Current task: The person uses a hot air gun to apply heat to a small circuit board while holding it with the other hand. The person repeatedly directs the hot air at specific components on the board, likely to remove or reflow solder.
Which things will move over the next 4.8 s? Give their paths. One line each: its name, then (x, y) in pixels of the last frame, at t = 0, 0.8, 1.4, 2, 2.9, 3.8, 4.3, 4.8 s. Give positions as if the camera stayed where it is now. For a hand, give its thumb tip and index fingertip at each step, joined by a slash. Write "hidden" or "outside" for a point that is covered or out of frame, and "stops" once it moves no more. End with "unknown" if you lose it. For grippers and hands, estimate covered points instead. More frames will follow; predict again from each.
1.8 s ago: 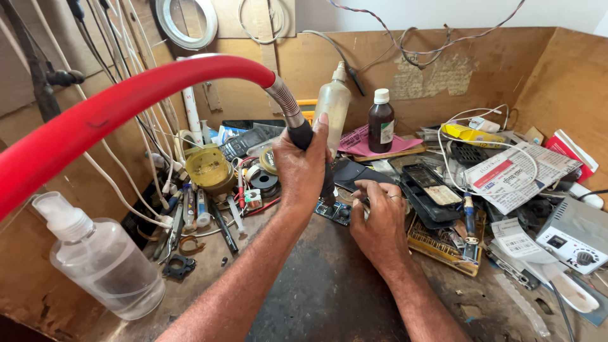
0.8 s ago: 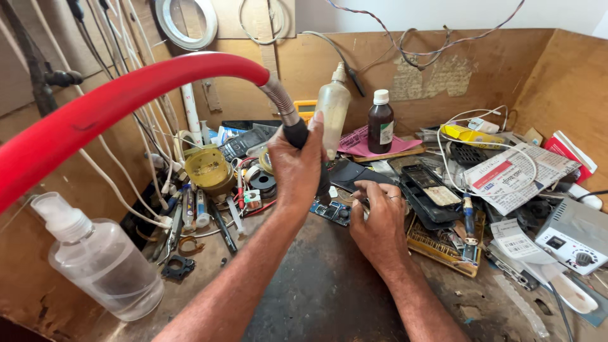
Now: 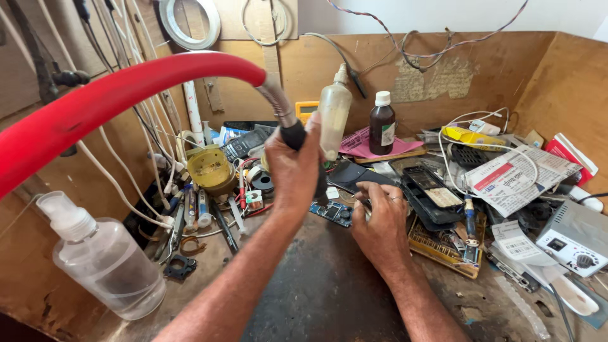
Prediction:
hot air gun with black handle and red hose: (294, 136) (294, 139) (298, 142) (306, 138) (304, 138) (299, 138) (297, 134) (284, 143)
left hand: (316, 117)/(317, 142) (316, 122)/(315, 144) (321, 127)/(322, 151) (330, 119)/(329, 146) (327, 121)/(326, 145) (321, 120)/(320, 146) (320, 117)/(320, 141) (309, 121)/(310, 150)

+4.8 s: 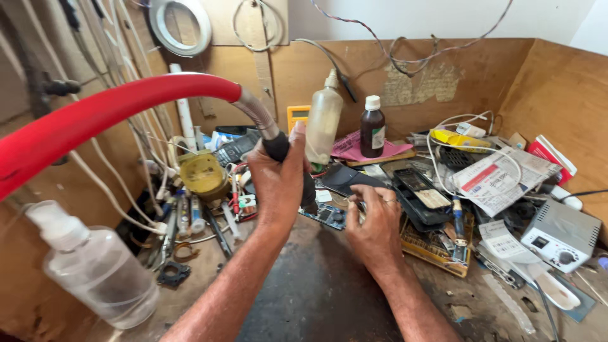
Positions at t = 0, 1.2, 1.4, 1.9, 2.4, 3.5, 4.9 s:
hot air gun with black handle and red hose: (276, 147) (274, 141) (265, 138) (270, 142) (264, 143) (265, 153) (285, 141)
thin metal tweezers: (346, 198) (506, 230) (536, 236) (523, 224) (347, 200) (341, 197) (356, 204)
right hand: (352, 205)/(353, 188) (540, 242)/(556, 234) (538, 242)/(553, 233) (525, 237)/(522, 225) (335, 234)/(340, 196) (342, 218)/(347, 199) (355, 213)/(360, 199)

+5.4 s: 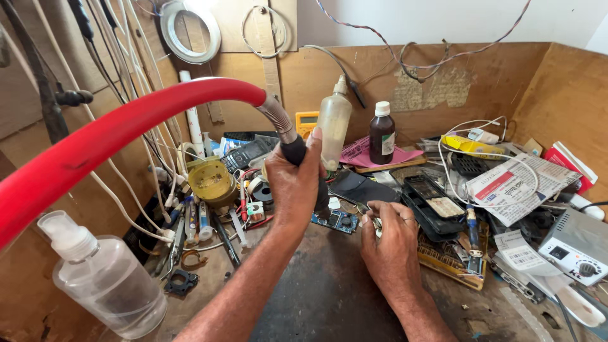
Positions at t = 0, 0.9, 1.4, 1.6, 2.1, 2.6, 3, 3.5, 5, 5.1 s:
hot air gun with black handle and red hose: (295, 150) (292, 149) (299, 153) (301, 148) (293, 149) (296, 146) (297, 144) (296, 147) (308, 139) (307, 136)
left hand: (317, 133)/(318, 157) (315, 132)/(318, 155) (323, 137)/(322, 159) (324, 130)/(323, 152) (317, 133)/(318, 152) (320, 132)/(321, 153) (320, 128)/(321, 152) (320, 131)/(319, 157) (333, 125)/(328, 149) (332, 123)/(327, 146)

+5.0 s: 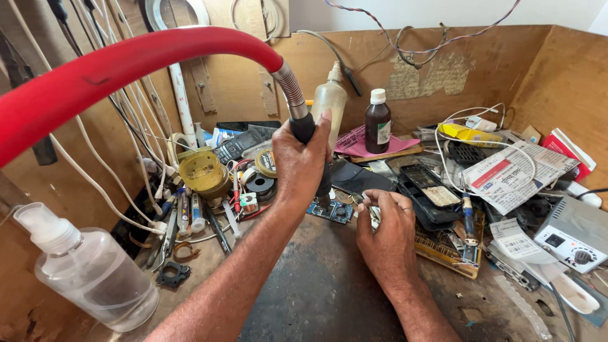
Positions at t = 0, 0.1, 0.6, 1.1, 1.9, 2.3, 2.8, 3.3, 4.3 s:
hot air gun with black handle and red hose: (302, 128) (302, 125) (307, 118) (304, 122) (305, 125) (304, 121) (301, 124) (300, 126) (290, 118)
left hand: (328, 114)/(323, 138) (327, 111)/(322, 136) (333, 104)/(329, 131) (329, 108)/(326, 132) (328, 110)/(325, 132) (328, 107)/(325, 131) (326, 111)/(323, 136) (324, 111)/(322, 138) (311, 102)/(310, 122)

